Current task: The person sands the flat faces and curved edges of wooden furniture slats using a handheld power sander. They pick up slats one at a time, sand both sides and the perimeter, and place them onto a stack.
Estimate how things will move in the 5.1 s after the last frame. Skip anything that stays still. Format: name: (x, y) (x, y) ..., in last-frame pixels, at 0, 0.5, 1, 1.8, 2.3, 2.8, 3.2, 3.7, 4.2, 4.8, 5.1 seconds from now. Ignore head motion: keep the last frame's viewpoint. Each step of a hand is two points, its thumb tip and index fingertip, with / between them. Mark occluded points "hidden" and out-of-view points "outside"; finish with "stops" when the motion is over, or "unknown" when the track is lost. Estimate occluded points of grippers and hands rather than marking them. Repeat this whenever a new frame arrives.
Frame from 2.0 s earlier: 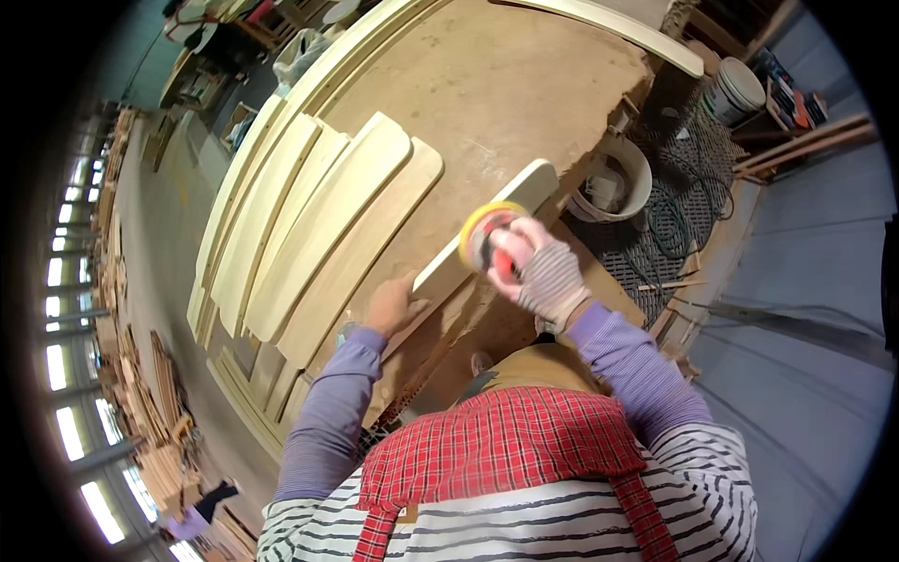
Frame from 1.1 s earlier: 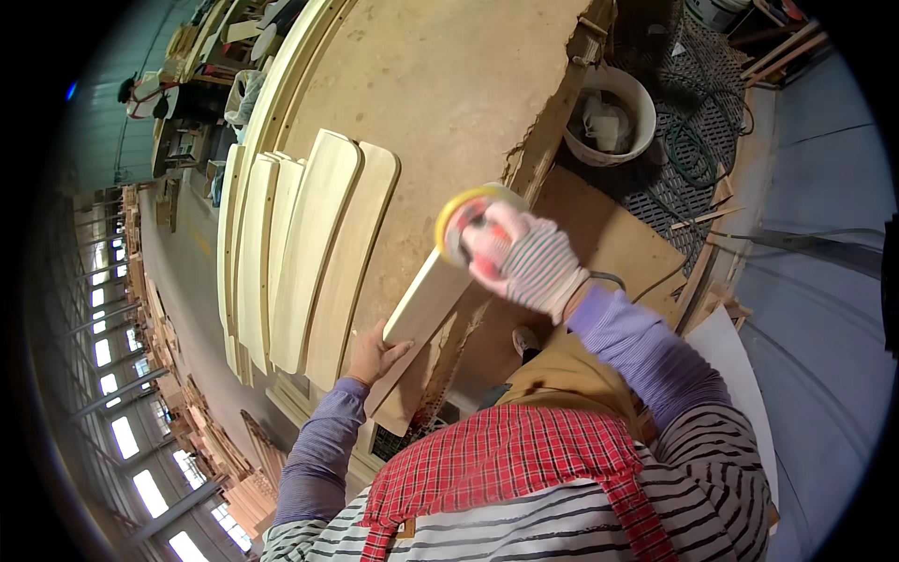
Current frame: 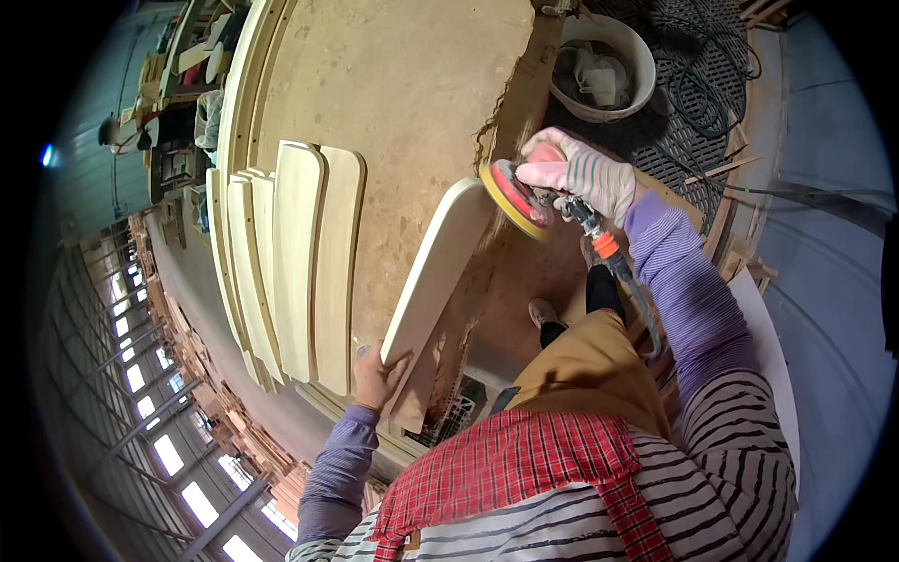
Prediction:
red and yellow power sander: (528, 192) (459, 222) (525, 188) (579, 224) (534, 204) (529, 201) (534, 217) (536, 215) (462, 256) (533, 210) (544, 205)
pale wooden slat with rounded corners: (430, 281) (427, 316) (443, 294) (445, 303) (445, 310) (442, 312) (445, 321) (447, 326) (424, 335) (445, 314) (445, 311)
right hand: (522, 176)/(530, 158) (451, 271)/(447, 246) (514, 167)/(518, 161) (574, 209)/(573, 186) (533, 187)/(527, 169) (523, 187)/(521, 168) (533, 205)/(527, 182) (535, 206)/(530, 181) (465, 323)/(443, 290) (527, 190)/(534, 179) (537, 184)/(543, 172)

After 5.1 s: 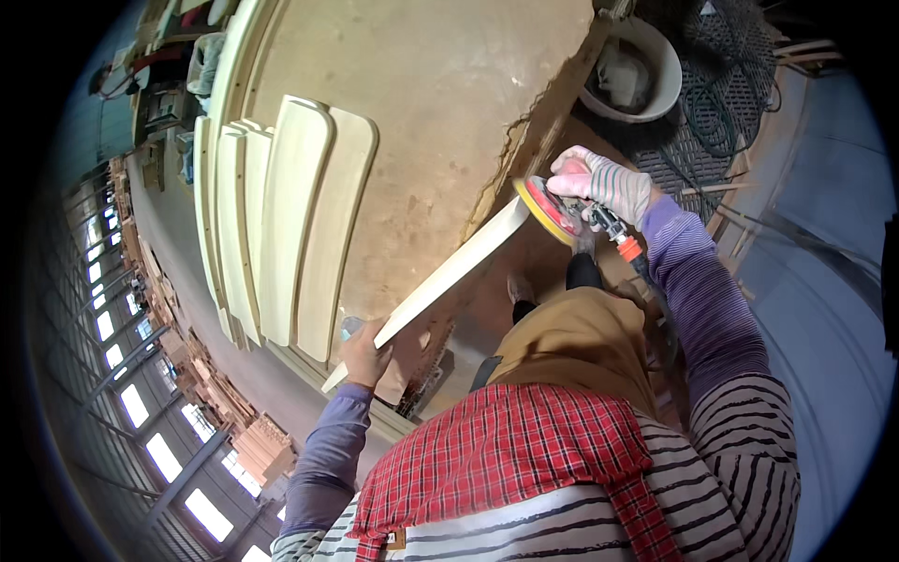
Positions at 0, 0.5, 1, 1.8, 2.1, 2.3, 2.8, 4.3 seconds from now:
red and yellow power sander: (558, 205) (611, 239) (576, 205) (581, 205) (583, 197) (585, 200) (598, 212) (539, 272)
pale wooden slat with rounded corners: (435, 288) (379, 333) (349, 414) (338, 422) (337, 426) (341, 418) (345, 411) (419, 326)
left hand: (393, 338)/(390, 318) (358, 386)/(344, 369) (349, 438)/(330, 430) (341, 436)/(326, 425) (335, 441)/(333, 431) (343, 434)/(320, 419) (349, 432)/(324, 416) (390, 361)/(385, 343)
right hand: (557, 185)/(560, 171) (612, 234)/(623, 196) (579, 201)/(577, 163) (585, 205)/(584, 164) (589, 197)/(587, 155) (591, 200)/(589, 158) (603, 213)/(603, 172) (543, 267)/(540, 238)

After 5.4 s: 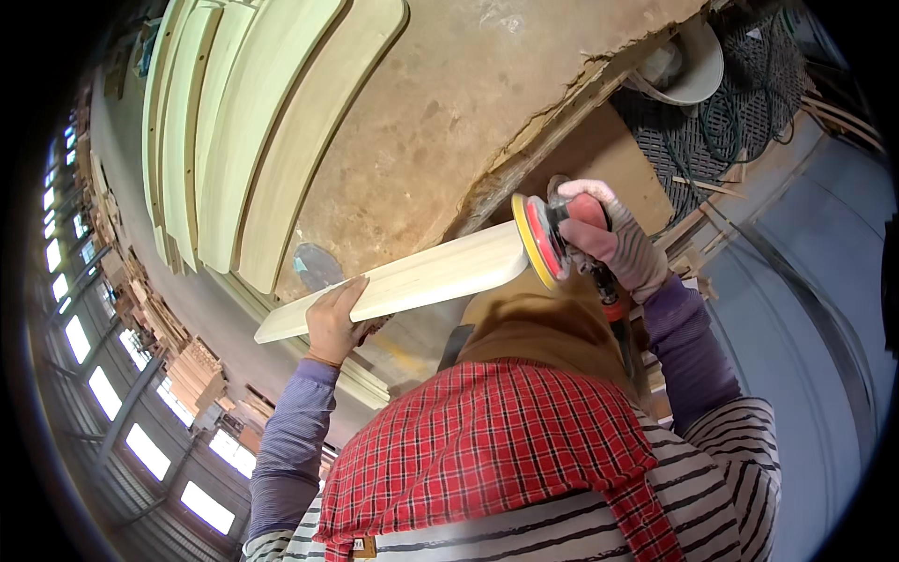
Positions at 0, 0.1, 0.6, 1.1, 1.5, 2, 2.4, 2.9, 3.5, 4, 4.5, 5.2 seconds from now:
red and yellow power sander: (556, 236) (555, 230) (556, 226) (464, 279) (552, 242) (517, 268) (427, 362) (638, 285) (600, 302) (412, 293) (550, 217) (478, 243)
pale wooden slat with rounded corners: (407, 284) (407, 283) (405, 279) (380, 277) (400, 271) (389, 260) (334, 212) (274, 270) (352, 259) (391, 245) (399, 244) (378, 254)
left hand: (375, 314)/(366, 279) (374, 314)/(365, 279) (370, 310)/(363, 278) (366, 300)/(365, 274) (364, 298)/(363, 274) (366, 286)/(366, 268) (308, 278)/(295, 257) (220, 336)/(223, 325) (328, 271)/(310, 261) (383, 265)/(383, 244) (369, 280)/(366, 261) (364, 278)/(361, 260)
right hand: (571, 228)/(569, 195) (565, 224)/(565, 194) (561, 221)/(566, 188) (428, 345)/(426, 303) (560, 231)/(563, 201) (518, 273)/(538, 219) (438, 379)/(432, 345) (642, 294)/(676, 258) (605, 313)/(643, 277) (409, 329)/(393, 300) (557, 201)/(562, 167) (448, 303)/(437, 274)

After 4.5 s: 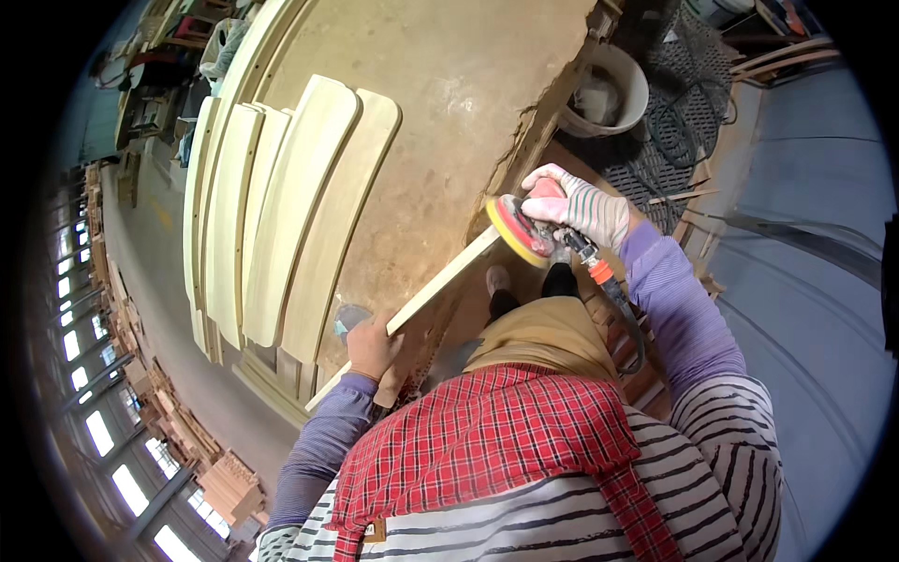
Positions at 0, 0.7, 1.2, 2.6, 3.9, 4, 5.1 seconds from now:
red and yellow power sander: (530, 225) (481, 247) (533, 225) (479, 275) (492, 273) (500, 258) (490, 240)
pale wooden slat with rounded corners: (424, 296) (408, 307) (409, 280) (401, 320) (432, 312) (436, 310) (416, 305)
left hand: (403, 331)/(398, 314) (398, 329)/(394, 312) (389, 321)/(382, 302) (398, 334)/(401, 307) (428, 345)/(418, 312) (429, 344)/(418, 312) (399, 334)/(396, 316)
right hand: (528, 207)/(529, 190) (468, 296)/(455, 276) (532, 224)/(541, 201) (459, 309)/(450, 288) (481, 312)/(475, 286) (490, 302)/(486, 273) (497, 245)/(495, 215)

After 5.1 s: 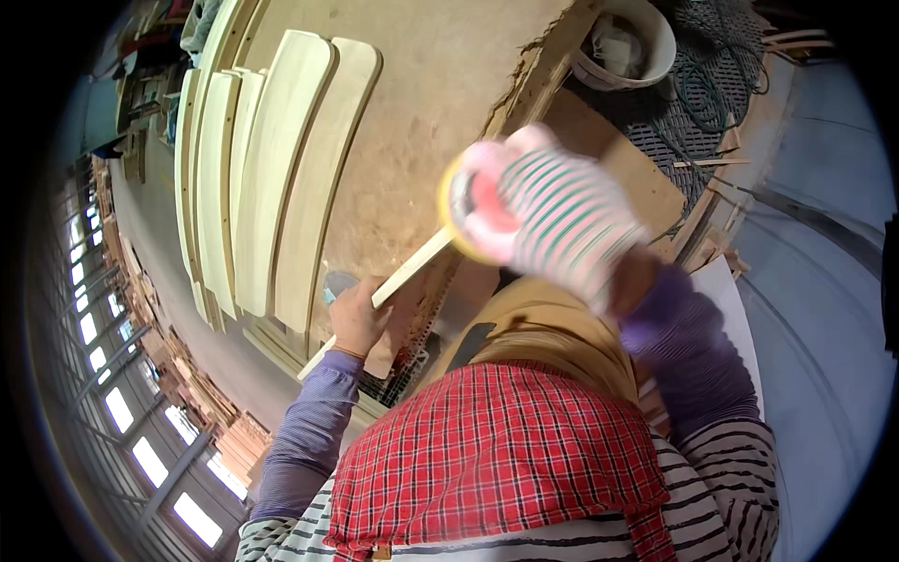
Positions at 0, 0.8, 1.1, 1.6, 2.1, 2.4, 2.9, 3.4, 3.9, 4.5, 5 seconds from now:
red and yellow power sander: (478, 204) (542, 179) (500, 186) (479, 198) (439, 224) (518, 135) (345, 305) (376, 167) (459, 59) (371, 162) (462, 49)
pale wooden slat with rounded corners: (409, 271) (424, 264) (411, 269) (409, 267) (394, 281) (379, 268) (419, 205) (401, 238) (403, 231) (396, 236) (402, 226)
left hand: (390, 303)/(386, 284) (390, 304)/(386, 287) (398, 298)/(392, 280) (354, 335)/(350, 318) (355, 334)/(351, 319) (354, 340)/(349, 325) (373, 310)/(365, 299) (371, 313)/(363, 303) (372, 306)/(364, 298) stops
right hand: (485, 211)/(485, 172) (539, 148)/(543, 145) (503, 179)/(510, 133) (465, 200)/(481, 158) (434, 229)/(429, 179) (499, 126)/(508, 53) (358, 341)/(344, 314) (374, 171)/(381, 141) (421, 57)/outside (361, 180)/(366, 127) (426, 42)/outside

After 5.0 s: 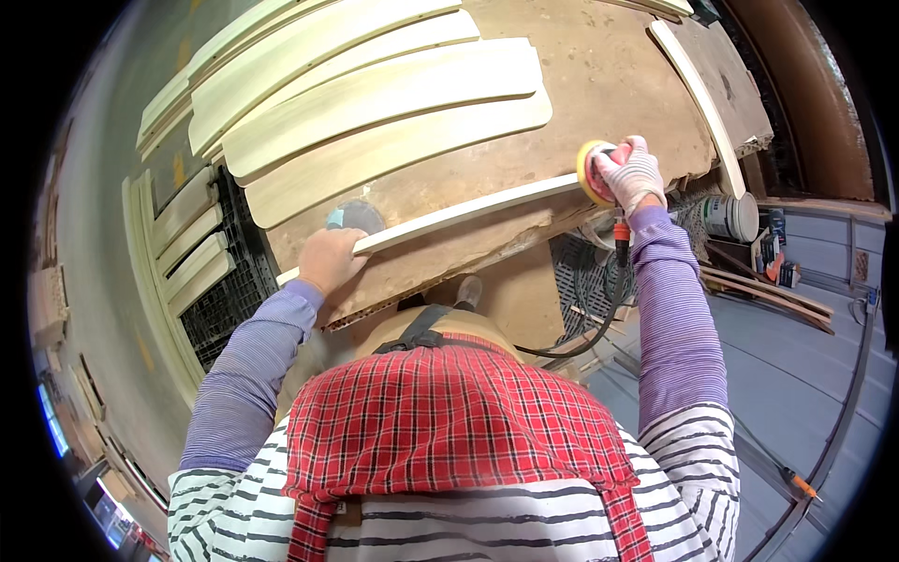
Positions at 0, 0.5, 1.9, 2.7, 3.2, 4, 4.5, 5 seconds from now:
red and yellow power sander: (603, 173) (508, 177) (506, 181) (542, 181) (317, 265) (309, 279) (330, 253) (616, 165)
pale wooden slat with rounded corners: (449, 218) (443, 214) (414, 226) (409, 226) (446, 215) (433, 219) (446, 213) (431, 221)
left hand: (366, 255)/(364, 244) (363, 253)/(361, 245) (313, 275)/(308, 261) (324, 268)/(317, 255) (328, 265)/(321, 252) (323, 268)/(318, 255) stops
right hand: (600, 156)/(627, 143) (505, 177)/(522, 156) (497, 172)/(519, 138) (539, 169)/(559, 144) (331, 274)/(329, 254) (316, 287)/(304, 256) (346, 265)/(348, 242) (609, 149)/(631, 138)

